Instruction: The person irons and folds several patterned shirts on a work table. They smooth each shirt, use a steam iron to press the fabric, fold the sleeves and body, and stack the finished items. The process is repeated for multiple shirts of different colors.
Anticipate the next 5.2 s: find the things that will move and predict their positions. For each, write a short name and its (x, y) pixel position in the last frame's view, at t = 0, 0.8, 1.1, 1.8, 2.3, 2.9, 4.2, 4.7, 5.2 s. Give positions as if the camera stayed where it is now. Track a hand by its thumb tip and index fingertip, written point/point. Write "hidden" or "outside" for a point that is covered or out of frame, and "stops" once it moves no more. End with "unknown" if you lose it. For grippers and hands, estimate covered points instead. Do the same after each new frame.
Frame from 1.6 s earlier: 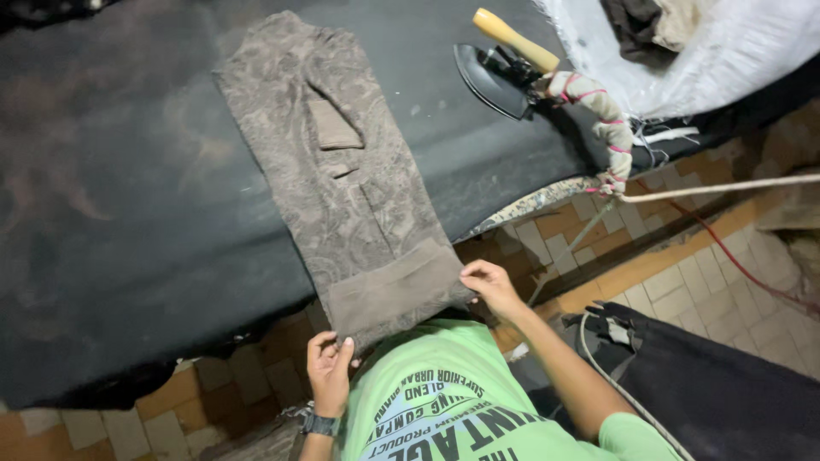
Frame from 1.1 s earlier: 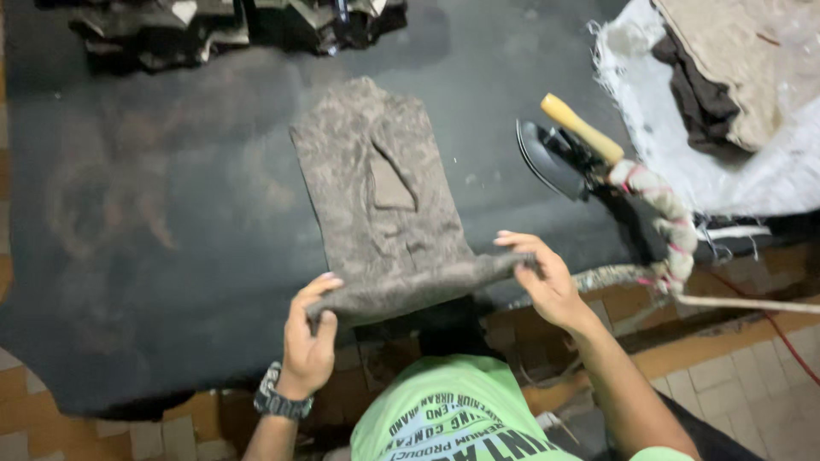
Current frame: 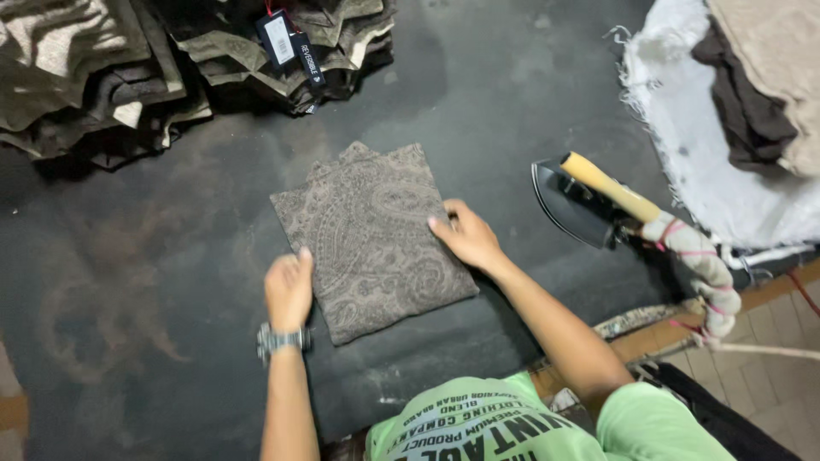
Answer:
brown paisley zip shirt: (375, 243) (373, 234) (376, 230) (370, 254) (371, 261) (374, 246) (374, 246) (380, 249) (362, 252)
black steam iron with wooden handle: (587, 200) (563, 200) (571, 181) (327, 186) (336, 205) (310, 269) (508, 249) (574, 228) (574, 228)
left hand: (305, 254)/(301, 266) (340, 332)/(330, 315) (349, 329)/(344, 321) (345, 334)/(353, 335) (348, 327)/(354, 329) (341, 329)/(345, 311) (312, 271)/(297, 258) (303, 195)/(299, 203) (304, 348)/(304, 329)
right hand: (432, 220)/(442, 212) (561, 199)/(591, 181) (584, 180)/(599, 162) (342, 163)/(336, 146) (356, 185)/(355, 167) (343, 266)/(307, 229) (526, 259)/(538, 226) (405, 161)/(418, 162) (483, 271)/(477, 255)

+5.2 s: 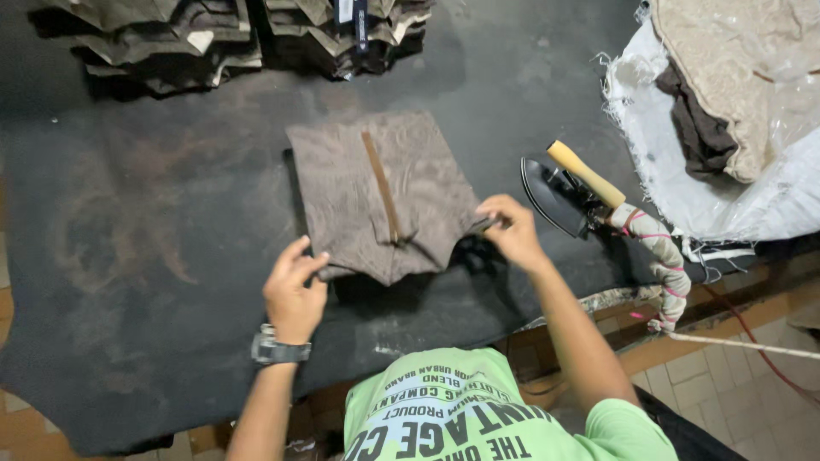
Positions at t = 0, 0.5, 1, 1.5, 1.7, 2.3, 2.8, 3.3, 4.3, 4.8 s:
brown paisley zip shirt: (382, 195) (390, 230) (385, 233) (384, 229) (387, 225) (387, 220) (387, 231) (389, 226) (373, 226) (385, 239)
black steam iron with wooden handle: (568, 190) (568, 190) (568, 190) (568, 190) (568, 190) (568, 190) (568, 190) (561, 190) (419, 234) (385, 198)
left hand: (321, 274)/(325, 254) (315, 209)/(308, 204) (306, 182)/(303, 189) (310, 184)/(303, 186) (337, 255)/(328, 257) (355, 263)/(349, 263) (352, 291)/(356, 304) (325, 230)/(315, 233) (300, 177)/(294, 183) (347, 273)/(334, 286)
right hand: (483, 228)/(480, 211) (448, 186)/(447, 182) (425, 143)/(432, 152) (427, 154)/(437, 159) (445, 214)/(459, 208) (452, 215)/(461, 213) (460, 245)/(471, 229) (578, 191)/(593, 179) (442, 237)/(442, 224) (399, 202)/(403, 186)

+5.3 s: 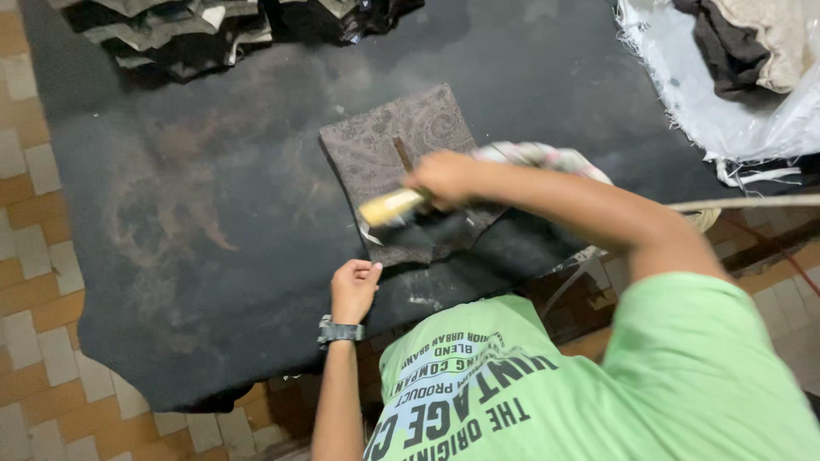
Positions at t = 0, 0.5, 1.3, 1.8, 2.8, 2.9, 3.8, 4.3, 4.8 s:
brown paisley zip shirt: (404, 166) (412, 195) (421, 185) outside outside stops
black steam iron with wooden handle: (407, 215) (553, 171) (612, 119) stops
beige paisley zip shirt: (771, 32) (771, 32) (771, 32) (771, 32) (771, 32) (771, 32) (771, 32) outside (636, 177)
left hand: (377, 264)/(371, 268) (372, 271)/(360, 273) (354, 213)/(351, 209) outside (414, 198)/(409, 187) (412, 196)/(406, 187) (378, 199)/(372, 197) (420, 194)/(405, 182) (469, 153)/(469, 148)
right hand: (429, 204)/(415, 191) (567, 183)/(567, 143) (509, 164)/(520, 160) outside (499, 231)/(503, 221) (502, 252)/(506, 241) (693, 86)/(695, 74) outside outside

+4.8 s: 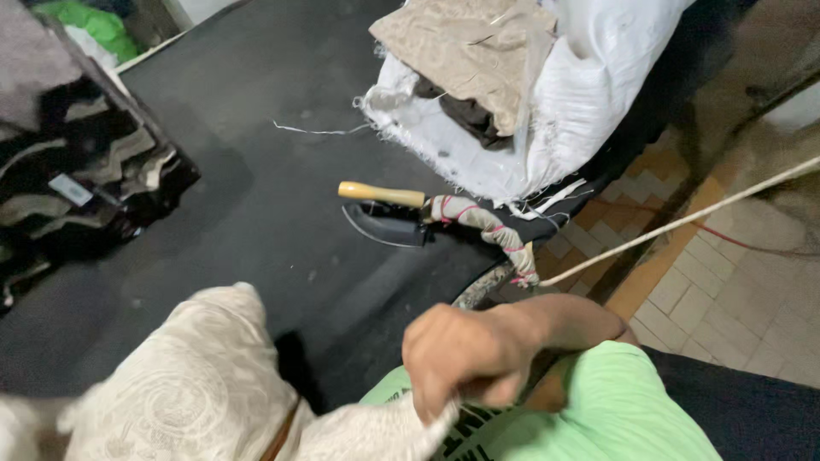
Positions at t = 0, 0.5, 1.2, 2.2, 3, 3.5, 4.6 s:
beige paisley zip shirt: (211, 391) (229, 349) (215, 354) (234, 296) (236, 308) (257, 329) (241, 347)
left hand: (258, 308)/(271, 294) outside outside (190, 345)/(154, 317) (223, 387)/(222, 371) (269, 459)/outside (211, 353)/(209, 351)
right hand: (454, 391)/(447, 406) (386, 305)/(383, 293) (144, 450)/(151, 441) (413, 368)/(418, 362) (419, 394)/(420, 390) (412, 295)/(403, 304) (293, 315)/(300, 312)

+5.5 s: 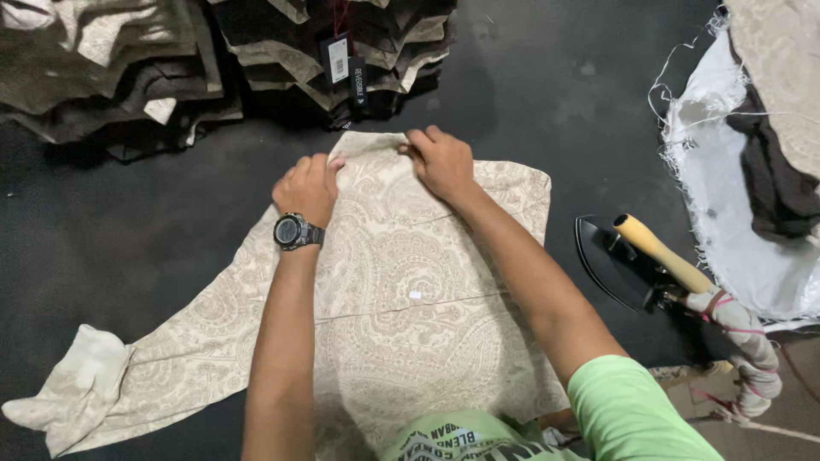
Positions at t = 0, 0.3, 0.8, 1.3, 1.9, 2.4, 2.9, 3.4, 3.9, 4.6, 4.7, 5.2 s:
black steam iron with wooden handle: (633, 264) (633, 264) (633, 264) (633, 264) (633, 264) (633, 264) (633, 264) (608, 269) (498, 300) (492, 279) (479, 304) (315, 294)
beige paisley zip shirt: (404, 288) (404, 304) (400, 301) (393, 297) (374, 297) (387, 306) (378, 306) (376, 309) (384, 304) (379, 308) (379, 309) (368, 314)
left hand: (345, 166)/(329, 180) (322, 195)/(302, 202) (255, 262)/(236, 271) (238, 324)/(232, 333) (213, 312)/(207, 318) (276, 323)/(264, 301) (255, 323)/(248, 305) (246, 336)/(230, 305) (253, 332)/(248, 306) (245, 341)/(239, 311) (246, 340)/(244, 313) (239, 354)/(229, 327)
right hand: (395, 155)/(410, 150) (421, 164)/(438, 156) (498, 176)/(507, 172) (532, 204)/(524, 189) (520, 173)/(523, 158) (538, 320)/(538, 309) (522, 316)/(514, 301) (635, 267)/(657, 245) (510, 315)/(523, 282) (506, 294)/(518, 254) (496, 317)/(504, 277) (336, 303)/(346, 258)

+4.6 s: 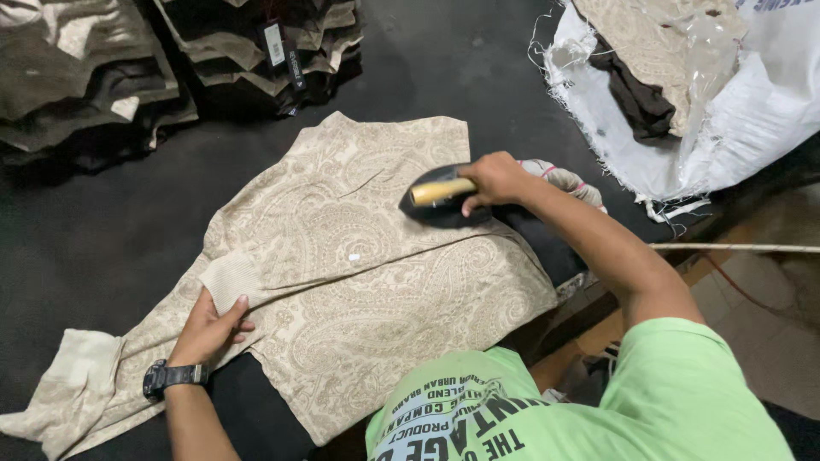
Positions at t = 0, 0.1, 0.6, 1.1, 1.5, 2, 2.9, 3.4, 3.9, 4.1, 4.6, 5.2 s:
black steam iron with wooden handle: (446, 197) (439, 217) (299, 232) (393, 241) (463, 197) (454, 182) (394, 132) (515, 160) (554, 158) stops
beige paisley zip shirt: (361, 262) (361, 263) (352, 273) (348, 272) (357, 266) (361, 256) (361, 267) (343, 271) (356, 254) (355, 264) (353, 259) (341, 254)
left hand: (246, 299)/(235, 280) (246, 298)/(240, 281) (241, 317)/(228, 300) (222, 308)/(214, 305) (230, 310)/(217, 329) (334, 261)/(311, 245) (126, 448)/outside (25, 392)/(19, 394) (275, 255)/(268, 224) (242, 250)/(243, 222) (172, 232)/(174, 224) (236, 260)/(229, 240)
right hand: (462, 212)/(463, 180) (458, 231)/(456, 198) (321, 247)/(322, 210) (424, 257)/(409, 230) (483, 199)/(491, 178) (464, 172)/(474, 161) (390, 144)/(407, 118) (512, 156)/(527, 133) (457, 192)/(418, 189) (457, 207)/(441, 198) (454, 230)/(466, 218) (435, 188)/(442, 192)

